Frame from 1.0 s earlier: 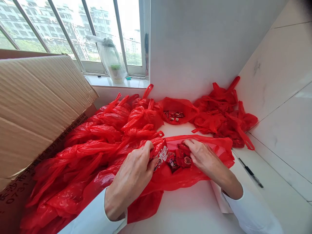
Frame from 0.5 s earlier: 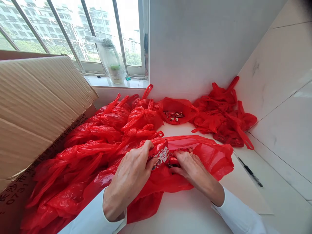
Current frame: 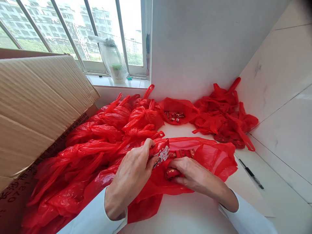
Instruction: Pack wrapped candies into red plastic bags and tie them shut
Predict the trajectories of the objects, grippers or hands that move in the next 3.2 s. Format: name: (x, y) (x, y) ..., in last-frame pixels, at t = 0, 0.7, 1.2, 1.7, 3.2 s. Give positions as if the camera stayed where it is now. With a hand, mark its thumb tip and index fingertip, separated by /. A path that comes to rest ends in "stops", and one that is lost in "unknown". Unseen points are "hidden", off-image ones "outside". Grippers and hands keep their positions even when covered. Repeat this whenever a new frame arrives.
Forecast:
red candy with round white emblem: (172, 173) (187, 162) hidden hidden (189, 162)
long red candy bar: (174, 154) (174, 154) (174, 163) stops
right hand: (178, 179)/(176, 178) (191, 158)/(194, 160) (176, 163)/(177, 168) unknown

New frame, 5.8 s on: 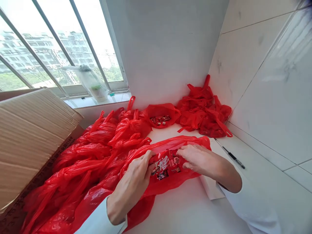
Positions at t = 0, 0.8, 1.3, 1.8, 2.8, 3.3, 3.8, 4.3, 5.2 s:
large red candy packet with white lettering: (161, 163) (167, 153) (166, 157) (164, 156) (156, 156) stops
left hand: (152, 164)/(157, 160) (164, 155)/(161, 147) (165, 155)/(163, 148) (164, 168)/(166, 153) (173, 195)/(181, 183) (170, 183)/(175, 170) (171, 183)/(176, 168) (170, 184)/(177, 169) (168, 181)/(175, 168)
right hand: (189, 162)/(182, 164) (194, 162)/(189, 160) (194, 163)/(190, 163) (195, 165)/(189, 163) (183, 159)/(178, 161) (184, 153)/(181, 154) (183, 152)/(177, 155) (182, 151)/(177, 154) (196, 161)/(183, 159)

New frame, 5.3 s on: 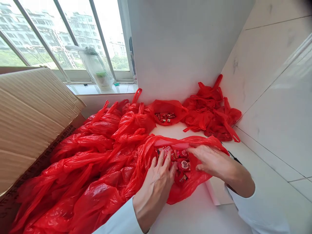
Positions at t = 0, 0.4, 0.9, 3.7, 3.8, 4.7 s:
red plastic bag: (175, 166) (174, 170) (176, 164) (172, 173) (172, 171) (174, 171)
left hand: (168, 174)/(174, 162) (137, 169)/(128, 163) (136, 150)/(128, 162) (157, 143)/(161, 150) (155, 141)/(161, 144) (147, 160)/(156, 167)
right hand: (204, 164)/(188, 159) (200, 150)/(190, 142) (208, 138)/(204, 129) (165, 144)/(164, 149) (168, 139)/(167, 143) (161, 144)/(146, 141)

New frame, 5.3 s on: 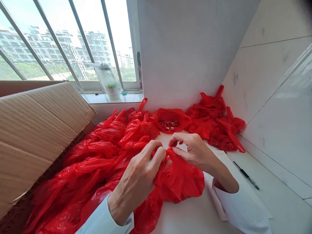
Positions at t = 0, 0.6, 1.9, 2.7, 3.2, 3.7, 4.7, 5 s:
red plastic bag: (179, 177) (183, 179) (171, 158) (177, 159) (190, 157) (228, 125) (163, 115) (163, 115)
red plastic bag: (171, 120) (171, 120) (171, 120) (172, 117) (175, 120) (177, 153) (178, 148) (179, 143)
left hand: (164, 160)/(164, 166) (168, 193)/(165, 204) (159, 223)/(162, 213) (162, 131)/(161, 125) (167, 131)/(167, 127) (170, 179)/(173, 175) (165, 171)/(167, 163) (165, 156)/(167, 149)
right hand: (174, 148)/(171, 151) (186, 139)/(184, 140) (182, 144)/(171, 146) (186, 155)/(181, 158) (200, 151)/(197, 153) (219, 105)/(211, 109) (178, 140)/(173, 128) (193, 133)/(192, 130)

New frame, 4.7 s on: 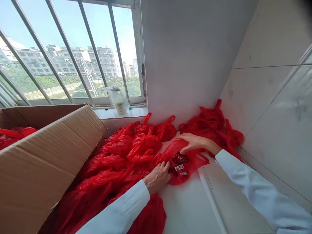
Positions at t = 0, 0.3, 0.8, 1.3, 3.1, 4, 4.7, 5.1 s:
red plastic bag: (181, 161) (183, 156) (181, 148) (180, 147) (183, 157) (182, 160) (188, 167) (188, 168)
left hand: (170, 183)/(171, 175) (170, 168)/(171, 161) (166, 165)/(168, 158) (161, 198)/(167, 189) (172, 195)/(172, 196) (165, 171)/(168, 169) (164, 171)/(168, 178) (160, 168)/(166, 172)
right hand: (181, 152)/(176, 140) (195, 145)/(194, 142) (189, 140)/(185, 134) (182, 165)/(179, 158) (185, 168)/(184, 166) (185, 162)/(180, 163) (195, 172)/(188, 173) (194, 171)/(183, 167)

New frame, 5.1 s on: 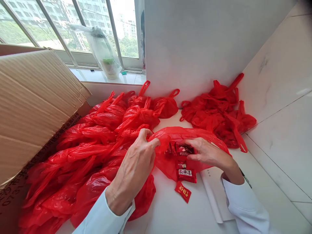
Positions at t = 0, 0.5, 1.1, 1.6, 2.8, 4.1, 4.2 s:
red plastic bag: (185, 151) (187, 152) (184, 157) (183, 157) (182, 153) stops
dark red candy with white label: (186, 174) (186, 174) (186, 174) (186, 174) (186, 174) (185, 177) (184, 186)
dark red wrapped candy: (184, 150) (178, 155) stops
small dark wrapped candy: hidden hidden hidden hidden (196, 118) (177, 128) (177, 128)
left hand: (150, 148)/(158, 153) (161, 157)/(166, 160) (151, 152)/(162, 139) (150, 151)/(162, 142) (151, 155)/(165, 152) (150, 159)/(161, 150) (151, 158)/(160, 153)
right hand: (190, 153)/(177, 147) (180, 140)/(173, 142) (170, 146)/(168, 143) unknown

